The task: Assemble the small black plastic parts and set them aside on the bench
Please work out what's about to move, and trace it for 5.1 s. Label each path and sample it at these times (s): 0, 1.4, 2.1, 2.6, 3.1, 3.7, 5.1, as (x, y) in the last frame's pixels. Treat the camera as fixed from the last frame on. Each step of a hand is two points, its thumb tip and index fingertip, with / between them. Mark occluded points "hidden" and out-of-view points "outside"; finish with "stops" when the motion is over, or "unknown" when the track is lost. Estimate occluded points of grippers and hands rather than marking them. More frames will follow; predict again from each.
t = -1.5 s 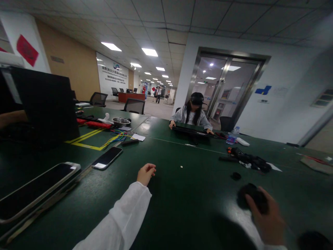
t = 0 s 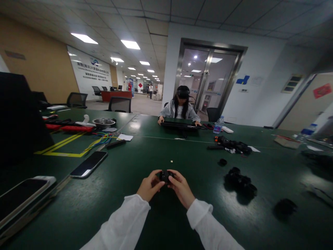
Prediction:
left hand: (163, 183)/(163, 172) (159, 176)/(158, 177) (160, 180)/(161, 169) (160, 178)/(161, 168) (161, 180)/(161, 169) stops

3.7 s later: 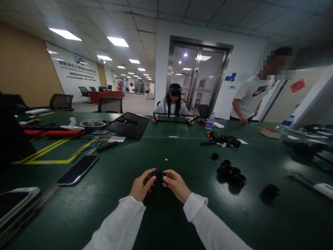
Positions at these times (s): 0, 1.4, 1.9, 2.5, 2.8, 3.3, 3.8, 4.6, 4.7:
left hand: (154, 177)/(155, 170) (155, 179)/(155, 170) (152, 176)/(150, 183) (154, 179)/(154, 170) (156, 182)/(157, 172) (156, 181)/(155, 177) (155, 181)/(156, 171) stops

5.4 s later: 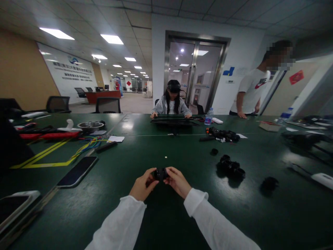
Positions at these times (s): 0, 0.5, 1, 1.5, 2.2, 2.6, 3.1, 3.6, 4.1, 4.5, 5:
left hand: (157, 181)/(157, 171) (156, 180)/(155, 175) (156, 180)/(156, 169) (153, 175)/(153, 181) (156, 180)/(156, 169) (156, 178)/(153, 180) (156, 181)/(156, 174) (157, 183)/(157, 170) (154, 176)/(154, 181) (156, 180)/(155, 169) (155, 181)/(157, 168)
right hand: (167, 170)/(166, 171) (166, 172)/(164, 172) (166, 171)/(165, 172) (163, 175)/(163, 175) (166, 171)/(165, 173) (165, 172)/(164, 173) (167, 170)/(166, 173) (167, 170)/(166, 173) (163, 175)/(162, 175) (166, 172)/(164, 173) (167, 171)/(165, 171)

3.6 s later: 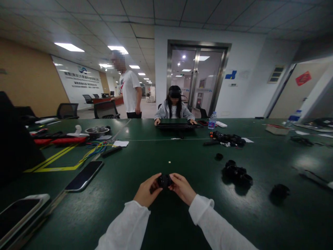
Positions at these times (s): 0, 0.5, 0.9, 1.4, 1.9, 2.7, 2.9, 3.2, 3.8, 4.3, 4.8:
left hand: (161, 189)/(161, 175) (158, 182)/(158, 187) (160, 186)/(159, 175) (159, 187)/(161, 173) (160, 185)/(159, 184) (157, 182)/(156, 188) (162, 190)/(161, 178) (159, 185)/(159, 171) (159, 182)/(156, 187) (160, 187)/(157, 175) (157, 184)/(161, 175)
right hand: (171, 175)/(170, 178) (167, 181)/(166, 180) (170, 177)/(168, 178) (171, 176)/(169, 177) (170, 178)/(168, 178) (167, 181)/(166, 179) (168, 178)/(167, 179) (169, 177)/(168, 178) (167, 182)/(167, 180) (169, 178)/(168, 178) (170, 177)/(168, 177)

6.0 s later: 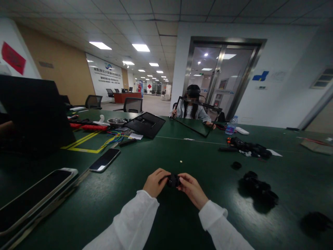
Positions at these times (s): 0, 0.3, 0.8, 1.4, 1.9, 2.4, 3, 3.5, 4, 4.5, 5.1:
left hand: (165, 178)/(171, 175) (166, 178)/(167, 181) (164, 179)/(171, 175) (168, 181)/(172, 170) (172, 185)/(169, 179) (165, 175)/(167, 179) (171, 183)/(168, 179) (169, 179)/(167, 181) (168, 184)/(173, 171) (170, 185)/(172, 171) (169, 178)/(166, 185)

